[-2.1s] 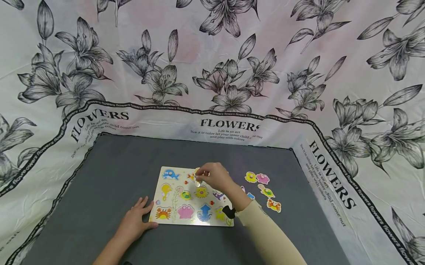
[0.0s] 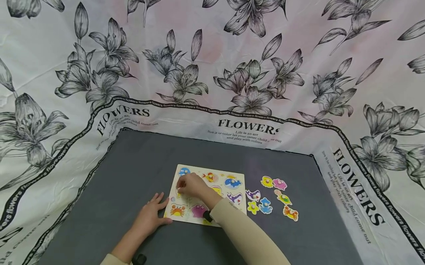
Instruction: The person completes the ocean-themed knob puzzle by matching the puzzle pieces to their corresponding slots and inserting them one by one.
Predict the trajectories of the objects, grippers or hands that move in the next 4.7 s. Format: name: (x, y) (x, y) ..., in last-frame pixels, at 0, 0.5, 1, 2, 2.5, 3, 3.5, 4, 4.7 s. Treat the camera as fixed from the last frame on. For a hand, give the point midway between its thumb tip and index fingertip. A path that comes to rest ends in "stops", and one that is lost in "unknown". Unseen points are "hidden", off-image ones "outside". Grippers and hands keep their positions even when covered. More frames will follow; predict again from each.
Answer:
right hand: (182, 189) (186, 179) (197, 178) (230, 180) (250, 180) (273, 182) (286, 190) (286, 196) (281, 192)

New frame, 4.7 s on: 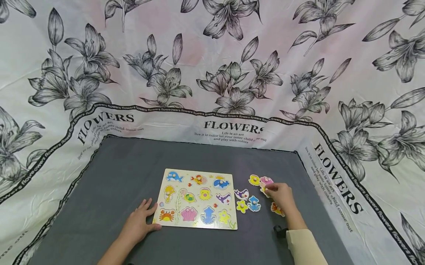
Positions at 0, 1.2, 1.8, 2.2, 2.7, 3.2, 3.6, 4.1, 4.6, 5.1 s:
green turtle puzzle piece: (266, 191) (230, 179) (213, 183) (203, 188) (191, 192) (185, 196) (184, 196) (185, 195) stops
right hand: (268, 189) (233, 181) (217, 181) (207, 185) (196, 189) (190, 193) (188, 195) (190, 192) (206, 183) (228, 176)

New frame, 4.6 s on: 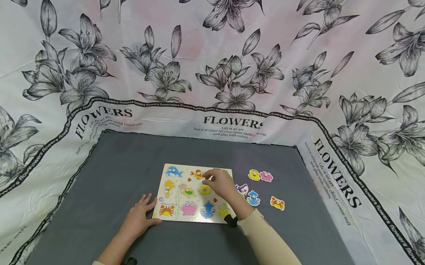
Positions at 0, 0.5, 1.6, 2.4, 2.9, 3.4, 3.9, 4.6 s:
round yellow fish puzzle piece: (254, 174) (254, 174) (253, 175) (250, 173) (236, 176) (221, 181) (206, 187) (204, 190)
right hand: (206, 179) (228, 172) (258, 173) (254, 172) (239, 174) (224, 178) (211, 185) (207, 188)

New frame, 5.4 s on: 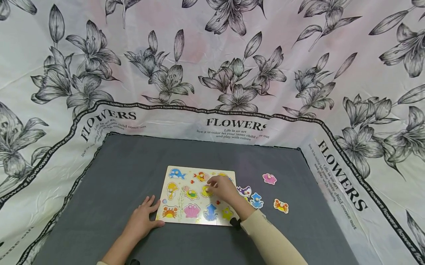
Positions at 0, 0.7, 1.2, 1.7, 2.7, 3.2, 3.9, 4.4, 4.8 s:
purple dolphin puzzle piece: (245, 191) (245, 191) (245, 191) (242, 191) (235, 188) (225, 194) stops
right hand: (211, 186) (233, 179) (244, 187) (247, 191) (241, 188) (230, 193) (229, 196) (229, 196) (231, 193)

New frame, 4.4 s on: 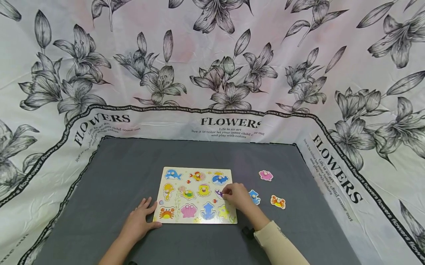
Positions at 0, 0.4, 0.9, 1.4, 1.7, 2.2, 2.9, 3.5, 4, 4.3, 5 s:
orange crab puzzle piece: (278, 202) (278, 202) (278, 202) (278, 202) (278, 201) (277, 200) (253, 189) (223, 185) (196, 189) (179, 199) (164, 213)
right hand: (225, 195) (227, 192) (246, 185) (274, 191) (280, 198) (279, 199) (257, 188) (226, 185) (200, 190) (183, 199) (168, 213)

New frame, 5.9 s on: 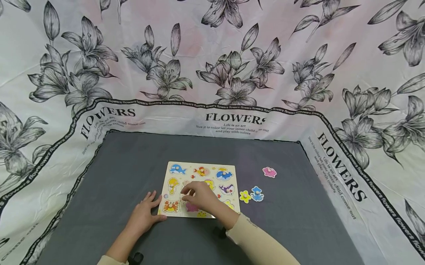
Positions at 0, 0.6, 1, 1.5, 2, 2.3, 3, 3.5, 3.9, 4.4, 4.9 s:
pink octopus puzzle piece: (270, 172) (270, 172) (270, 172) (270, 172) (268, 172) (267, 171) (260, 170) (235, 179) (205, 192) (192, 205) (191, 207)
right hand: (185, 195) (218, 182) (240, 172) (264, 165) (272, 166) (270, 169) (264, 166) (237, 176) (208, 189) (195, 201) (193, 203)

